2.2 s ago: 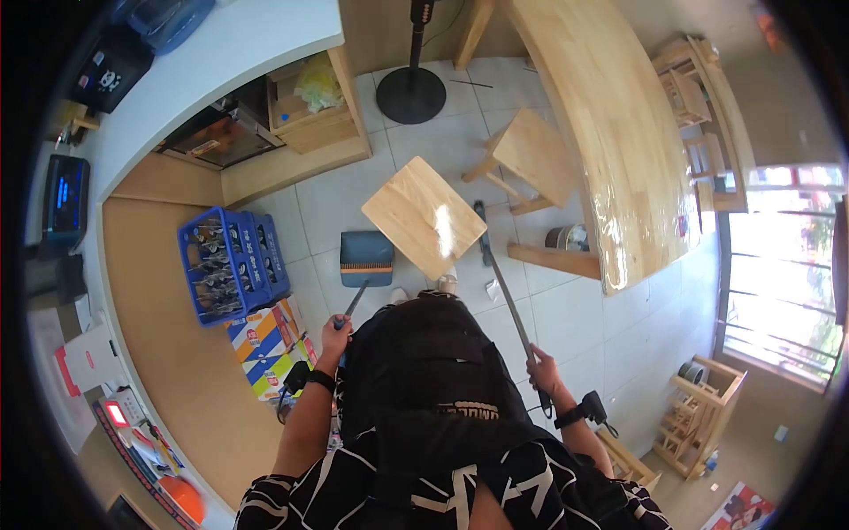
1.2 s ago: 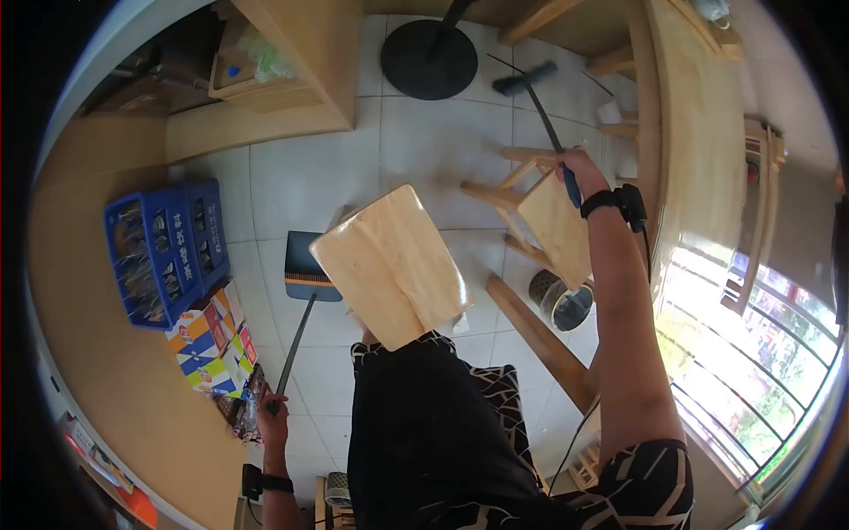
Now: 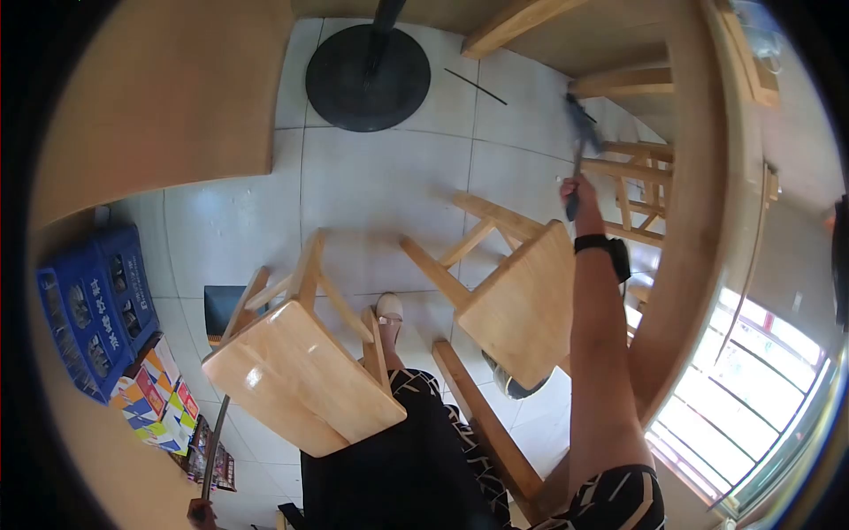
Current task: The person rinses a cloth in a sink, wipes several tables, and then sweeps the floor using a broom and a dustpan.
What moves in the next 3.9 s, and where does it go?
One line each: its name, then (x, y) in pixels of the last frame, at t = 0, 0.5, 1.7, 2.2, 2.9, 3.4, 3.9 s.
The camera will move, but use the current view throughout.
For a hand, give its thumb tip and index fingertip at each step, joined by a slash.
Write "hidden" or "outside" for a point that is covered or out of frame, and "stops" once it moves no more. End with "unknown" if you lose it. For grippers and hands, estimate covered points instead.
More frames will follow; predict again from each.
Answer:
blue broom with metal handle: (578, 156) (556, 197) (540, 254) (514, 255) (533, 303) (571, 245) (545, 369)
blue long-handled dustpan with orange comb: (223, 315) (220, 325) (282, 329) stops
wooden stool: (517, 302) (517, 302) (447, 326) (417, 328) (391, 296) stops
white paper slip: (570, 147) (539, 140) (555, 324) stops
thin black straw: (519, 105) (475, 98) (528, 331) stops
left hand: (209, 507)/(204, 500) (207, 503)/(183, 487) (435, 348)/(427, 335) (382, 351)/(376, 344) (341, 322)/(292, 304) (359, 294)/(341, 258) (370, 301)/(352, 265)
right hand: (574, 172)/(573, 179) (561, 262)/(558, 239) (530, 339)/(541, 301) (524, 309)/(527, 280) (520, 364)/(527, 344) (558, 273)/(562, 264) (514, 405)/(523, 395)

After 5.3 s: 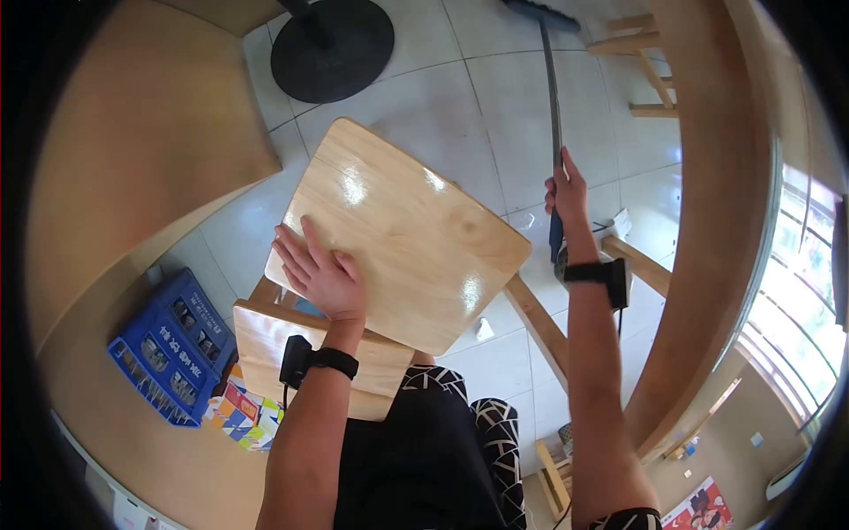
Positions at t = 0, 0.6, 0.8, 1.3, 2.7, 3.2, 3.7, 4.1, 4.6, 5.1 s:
blue broom with metal handle: (554, 119) (563, 293) (459, 286) (301, 424) (266, 362) (271, 377) (286, 380) (252, 387) (250, 378) (303, 371)
wooden stool: (398, 236) (398, 236) (398, 236) (398, 236) (497, 53) (520, 15) outside (524, 64) stops
wooden stool: (292, 352) (292, 352) (292, 352) (292, 352) (292, 352) (292, 352) (292, 352) (292, 352) (381, 310) (564, 144)
left hand: (335, 250)/(305, 220) (381, 300)/(353, 265) (453, 382)/(461, 365) (332, 499)/(338, 504) (336, 525)/(335, 523) (331, 528)/(329, 521) (346, 525)/(345, 523) (315, 522)/(315, 519) (320, 521)/(321, 519) (347, 521)/(342, 507)
right hand: (557, 178)/(562, 163) (517, 429)/(537, 399) (447, 473)/(475, 447) (439, 492)/(410, 467) (588, 113)/(561, 99) (551, 130)/(524, 128) (527, 57)/(512, 46) (403, 381)/(399, 360) (462, 325)/(452, 312) (629, 214)/(607, 195)

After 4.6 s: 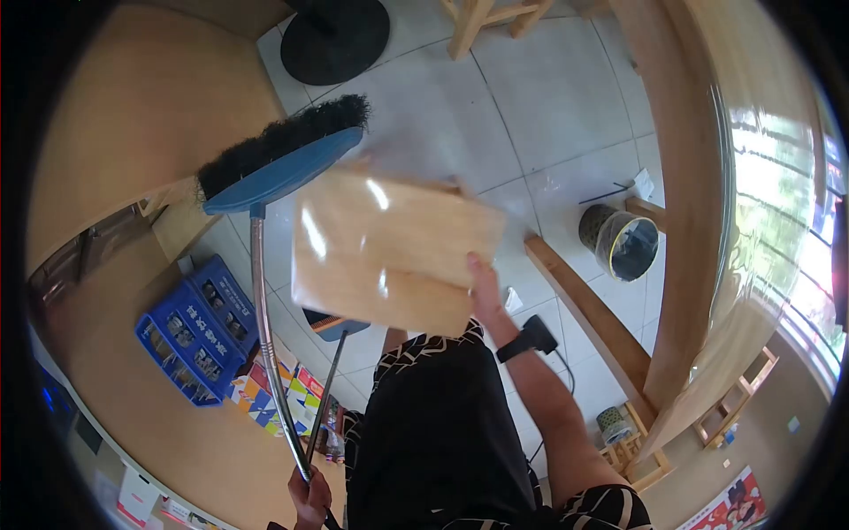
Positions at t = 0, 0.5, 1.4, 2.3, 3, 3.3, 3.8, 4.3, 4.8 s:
blue broom with metal handle: (261, 311) (315, 308) (432, 393) (487, 442) (509, 459) (519, 448) (624, 450) (712, 391) (764, 255)
blue long-handled dustpan with orange comb: (334, 323) (334, 323) (334, 323) (334, 323) (341, 354) (361, 367) (448, 373) (532, 373) (603, 381)
wooden stool: (395, 252) (562, 94) (524, 88) (524, 88) (524, 88) hidden hidden hidden hidden
left hand: (316, 472)/(319, 471) (348, 476)/(344, 460) (394, 370)/(395, 363) (289, 452)/(275, 430) (315, 479)/(319, 471) (331, 489)/(331, 483) (438, 516)/(435, 512) (540, 500)/(540, 496) (644, 485)/(640, 483)
right hand: (473, 256)/(465, 250) (628, 139)/(605, 128) (439, 448)/(436, 418) (496, 482)/(498, 461) (506, 495)/(511, 475) (518, 478)/(519, 459) (604, 479)/(608, 465) (694, 425)/(698, 411) (767, 272)/(766, 258)

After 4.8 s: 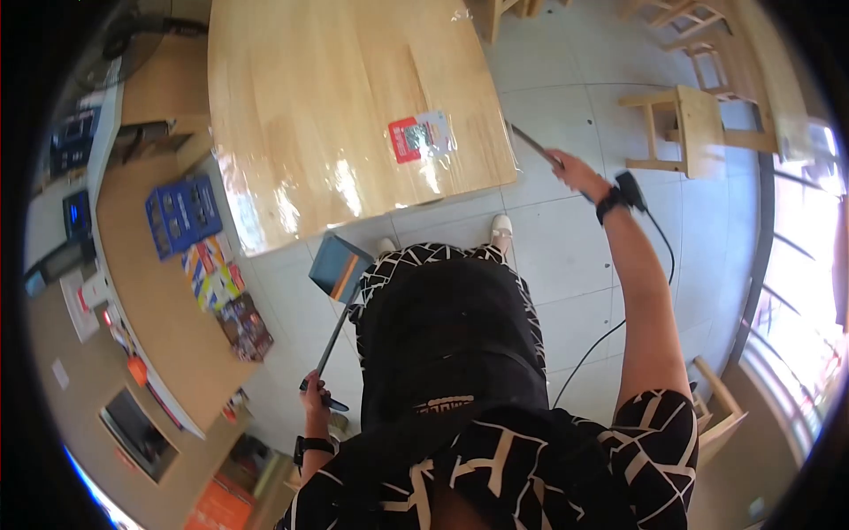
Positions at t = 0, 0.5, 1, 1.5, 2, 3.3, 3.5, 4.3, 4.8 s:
blue broom with metal handle: (533, 144) (557, 162) (556, 320) (585, 301) (573, 129) (535, 119) (532, 132) (555, 125) (530, 289)
blue long-handled dustpan with orange comb: (341, 269) (416, 312) (470, 361) (486, 381) (484, 356) (509, 342) (512, 346) (515, 342) (497, 335)
white paper slip: hidden (499, 148) (506, 250) (494, 263) stops
thin black straw: hidden hidden hidden hidden hidden hidden (426, 204) (444, 264) (444, 264)
thin black straw: hidden (517, 156) (516, 221) (480, 243) stops
left hand: (314, 374)/(316, 372) (421, 433)/(420, 429) (490, 460)/(490, 457) (505, 464)/(505, 462) (534, 454)/(534, 452) (561, 450)/(560, 448) (561, 453)/(560, 450) (563, 449)/(563, 447) (536, 446)/(535, 443)
right hand: (556, 172)/(549, 153) (606, 186)/(591, 175) (587, 346)/(583, 328) (609, 326)/(606, 308) (534, 125)/(519, 118) (559, 109)/(536, 110) (558, 127)/(540, 123) (585, 136)/(570, 127) (585, 304)/(571, 290)

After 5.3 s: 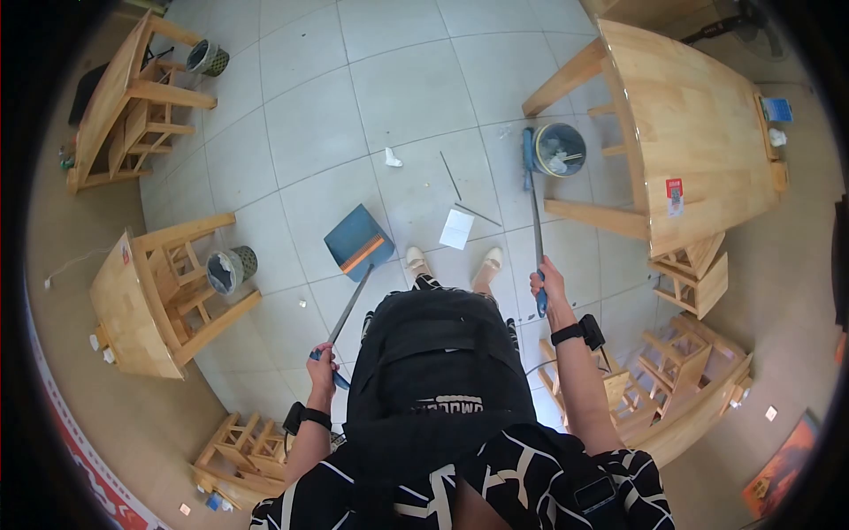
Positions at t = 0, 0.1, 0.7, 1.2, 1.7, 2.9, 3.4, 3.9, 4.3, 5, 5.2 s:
blue broom with metal handle: (537, 228) (538, 233) (491, 246) (488, 232) (583, 369) (585, 334) (628, 324) (608, 271) (613, 269) (630, 255) (621, 247)
blue long-handled dustpan with orange comb: (359, 244) (351, 251) (346, 288) (382, 275) (439, 291) (603, 361) (644, 324) (618, 260) (616, 258) (625, 250) (615, 246)
wooden stool: (692, 257) (692, 257) (692, 257) (692, 257) (692, 257) (692, 257) (692, 257) (692, 257) (702, 233) (695, 194) (695, 194)
wooden stool: (703, 288) (703, 288) (703, 288) (703, 288) (703, 288) (703, 288) (703, 288) (703, 288) (703, 288) (702, 298) (692, 302)
small lined waste basket with yellow rim: (557, 150) (569, 156) (592, 180) stops
thin black straw: (478, 215) (478, 215) (457, 201) (454, 192) stops
left hand: (329, 350)/(331, 346) (324, 351)/(326, 347) (324, 371)/(325, 368) (344, 378)/(345, 375) (356, 375)/(358, 369) (577, 349)/(563, 361) (625, 328)/(623, 334) (609, 305)/(608, 314) (622, 302)/(620, 311) (647, 290)/(645, 299) (644, 278)/(642, 287)
right hand: (539, 266)/(543, 255) (536, 276)/(542, 265) (499, 282)/(502, 269) (489, 265)/(490, 253) (567, 390)/(569, 383) (557, 379)/(559, 359) (698, 342)/(697, 335) (707, 285)/(696, 286) (707, 254)/(703, 249) (719, 301)/(720, 311) (707, 311)/(703, 324)

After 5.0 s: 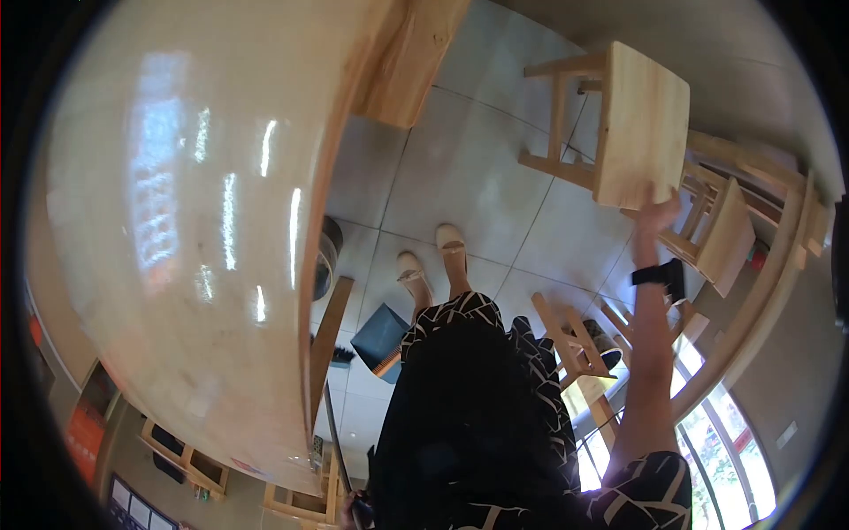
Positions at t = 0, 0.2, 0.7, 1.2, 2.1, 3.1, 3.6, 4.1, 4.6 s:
blue broom with metal handle: (334, 437) (329, 425) (328, 429) (347, 462) (355, 525) (323, 513) (365, 523) (329, 507) (296, 508)
blue long-handled dustpan with orange comb: (382, 342) (380, 331) (379, 323) (379, 348) (333, 494) (404, 523) (403, 528) (365, 524) (332, 518)
wooden stool: (639, 129) (636, 128) (573, 155) (441, 233) hidden hidden hidden hidden hidden
tiny pale scrap: (349, 443) (349, 443) (349, 443) (349, 443) (349, 443) (349, 443) (349, 443) (315, 437) (276, 427)
left hand: (349, 488)/(359, 490) (337, 481)/(347, 483) (334, 474)/(344, 475) (355, 490)/(364, 491) (369, 507)/(375, 505) outside/(430, 526) outside unknown
right hand: (653, 180)/(675, 186) (657, 174)/(672, 188) (602, 178)/(585, 175) (434, 247)/(432, 242) outside (325, 515)/(325, 513) (362, 524)/(362, 517) (326, 513)/(324, 505) (314, 529)/(307, 520)

